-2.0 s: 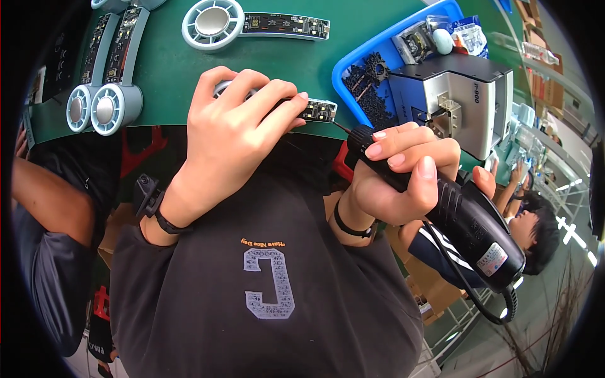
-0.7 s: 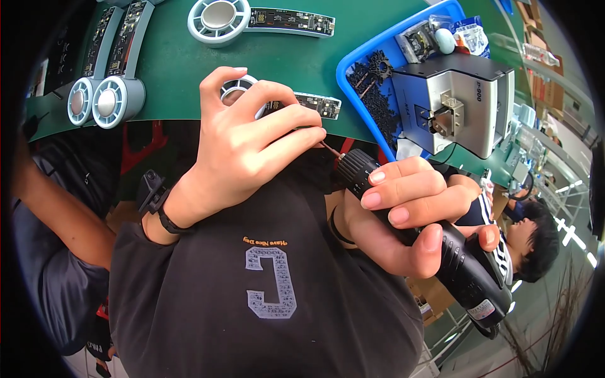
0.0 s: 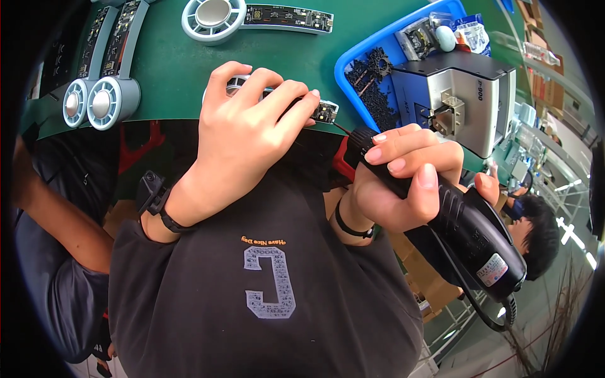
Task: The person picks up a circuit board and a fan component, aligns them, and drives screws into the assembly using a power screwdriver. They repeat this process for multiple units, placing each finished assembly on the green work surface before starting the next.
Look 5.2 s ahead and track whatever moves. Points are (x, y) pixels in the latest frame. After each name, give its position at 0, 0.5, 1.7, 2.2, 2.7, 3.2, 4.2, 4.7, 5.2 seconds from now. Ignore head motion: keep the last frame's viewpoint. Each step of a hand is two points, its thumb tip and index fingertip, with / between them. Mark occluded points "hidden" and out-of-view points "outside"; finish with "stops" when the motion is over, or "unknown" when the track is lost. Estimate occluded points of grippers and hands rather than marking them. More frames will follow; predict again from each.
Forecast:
black power screwdriver: (448, 210) (440, 213) (462, 181) (451, 172) (475, 222) (511, 188) (440, 183) (432, 174) (432, 157)
light blue fan with circuit board: (269, 99) (269, 99) (269, 98) (270, 98) (271, 98) (269, 103) (298, 105) stops
left hand: (299, 116)/(306, 97) (301, 117)/(306, 97) (298, 115)/(305, 96) (297, 114)/(304, 96) (289, 125)/(308, 92) (267, 110)/(257, 64) (302, 112)/(294, 75) stops
right hand: (434, 178)/(496, 160) (409, 168)/(474, 175) (452, 152)/(445, 135) (435, 144)/(489, 129) (497, 221)/(503, 209) (526, 168)/(540, 167) (410, 136)/(406, 96) (404, 127)/(426, 91) (396, 102)/(466, 72)

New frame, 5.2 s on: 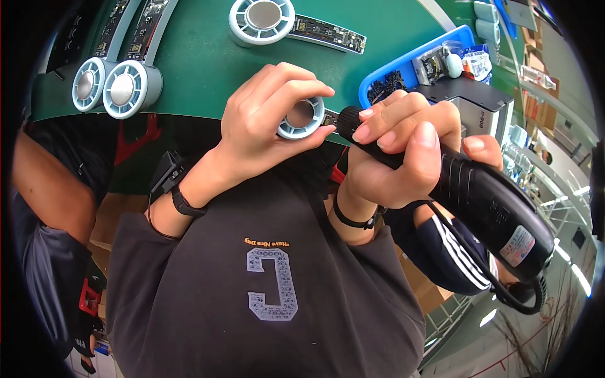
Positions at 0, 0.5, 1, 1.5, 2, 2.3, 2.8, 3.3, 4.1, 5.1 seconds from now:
black power screwdriver: (452, 180) (460, 187) (500, 216) (510, 190) (447, 223) (442, 211) (435, 220) (445, 240) (445, 209) (429, 190)
light blue fan with circuit board: (325, 118) (321, 114) (325, 116) (324, 116) (326, 118) (327, 119) (327, 118) (322, 116) outside outside
light blue fan with circuit board: (299, 26) (299, 26) (299, 26) (299, 26) (299, 26) (299, 26) (299, 26) (299, 26) outside outside
left hand: (325, 124)/(327, 93) (323, 127)/(326, 95) (316, 122)/(322, 89) (317, 125)/(321, 86) (320, 127)/(325, 92) (322, 128)/(326, 95) (318, 125)/(324, 94) (298, 120)/(313, 96) outside outside
right hand: (429, 134)/(484, 118) (403, 118)/(470, 110) (515, 203)/(521, 197) (517, 168)/(525, 157) (433, 199)/(497, 181) (424, 176)/(494, 163) (377, 165)/(448, 178) (428, 197)/(487, 192) (422, 176)/(464, 170) (404, 160)/(442, 156)

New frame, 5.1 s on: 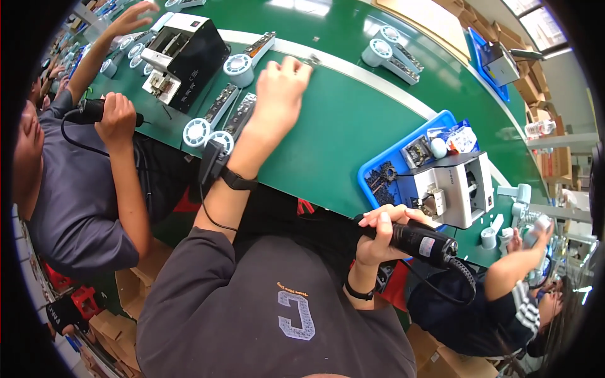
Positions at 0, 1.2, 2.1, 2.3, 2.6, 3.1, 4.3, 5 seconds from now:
black power screwdriver: (408, 236) (479, 238) (429, 224) (425, 220) (416, 216) (426, 216) (427, 237) (413, 226)
light blue fan with circuit board: (293, 74) (324, 186) stops
left hand: (296, 88)/(305, 67) (329, 197)/(334, 184) (338, 202)/(338, 189) stops
right hand: (386, 215)/(413, 207) (481, 228)/(506, 209) (435, 216)/(460, 193) (430, 210)/(455, 191) (408, 208)/(437, 197) (420, 205)/(437, 182) (442, 239)/(464, 208) (410, 220)/(433, 198)

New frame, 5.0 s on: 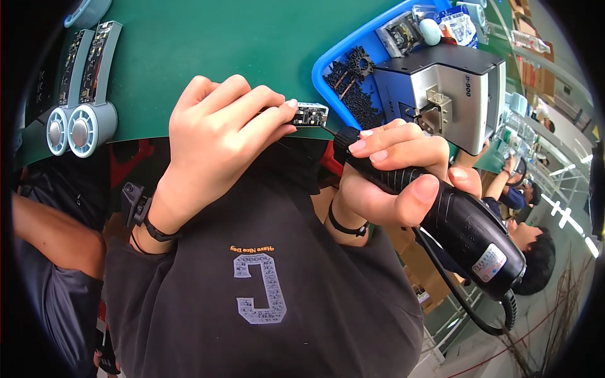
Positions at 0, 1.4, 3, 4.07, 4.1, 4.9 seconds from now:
black power screwdriver: (437, 203) (506, 184) (420, 196) (496, 200) (483, 209) (380, 241)
light blue fan with circuit board: (260, 112) (273, 120) (285, 117) (284, 118) (282, 118) (289, 121)
left hand: (282, 123)/(286, 106) (272, 120)/(285, 90) (293, 131)/(283, 92) (282, 125)/(271, 87) (284, 125)/(272, 87) (286, 129)/(277, 97)
right hand: (432, 193)/(472, 152) (520, 169)/(537, 158) (370, 141)/(433, 111) (515, 182)/(497, 161) (508, 197)/(494, 172) (357, 205)/(441, 187)

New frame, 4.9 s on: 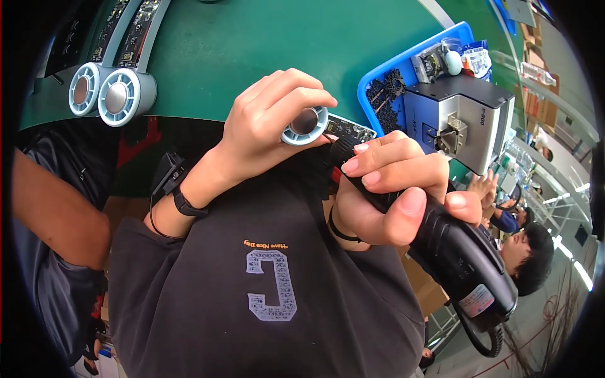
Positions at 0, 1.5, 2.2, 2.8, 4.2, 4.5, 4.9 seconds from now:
black power screwdriver: (430, 227) (460, 236) (497, 213) (488, 227) (466, 200) (497, 219) (511, 188)
light blue fan with circuit board: (331, 126) (305, 31) stops
light blue fan with circuit board: hidden outside outside (304, 114) stops
left hand: (325, 133)/(327, 102) outside outside (314, 128)/(329, 114) (312, 121)/(329, 103) (300, 120)/(297, 77) (303, 120)/(295, 73)
right hand: (413, 200)/(474, 189) (471, 221)/(490, 210) (506, 184)/(522, 188) (500, 206)/(528, 194) (472, 177)/(502, 169) (513, 211)/(529, 204) (514, 163)/(532, 158)

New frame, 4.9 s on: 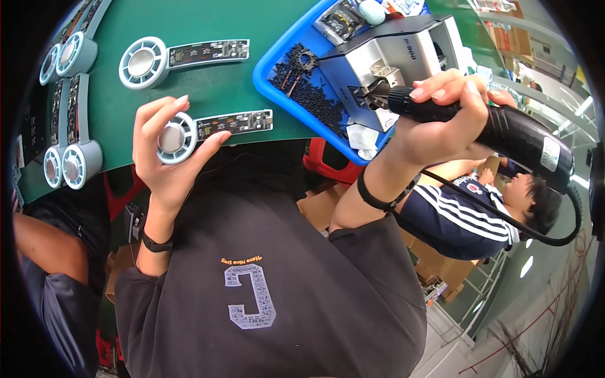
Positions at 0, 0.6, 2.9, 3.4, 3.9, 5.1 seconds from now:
black power screwdriver: (482, 123) (389, 178) (367, 191) (366, 206) (485, 152) (282, 157)
left hand: (222, 131)/(183, 97) (227, 132)/(199, 102) (229, 134)/(205, 107) (226, 130)/(205, 108) (219, 129)/(194, 104) (233, 132)/(206, 105)
right hand: (472, 89)/(498, 75) (357, 145)/(424, 99) (339, 153)/(391, 134) (319, 166)/(381, 158) (490, 130)/(524, 124) (242, 100)/(234, 121)

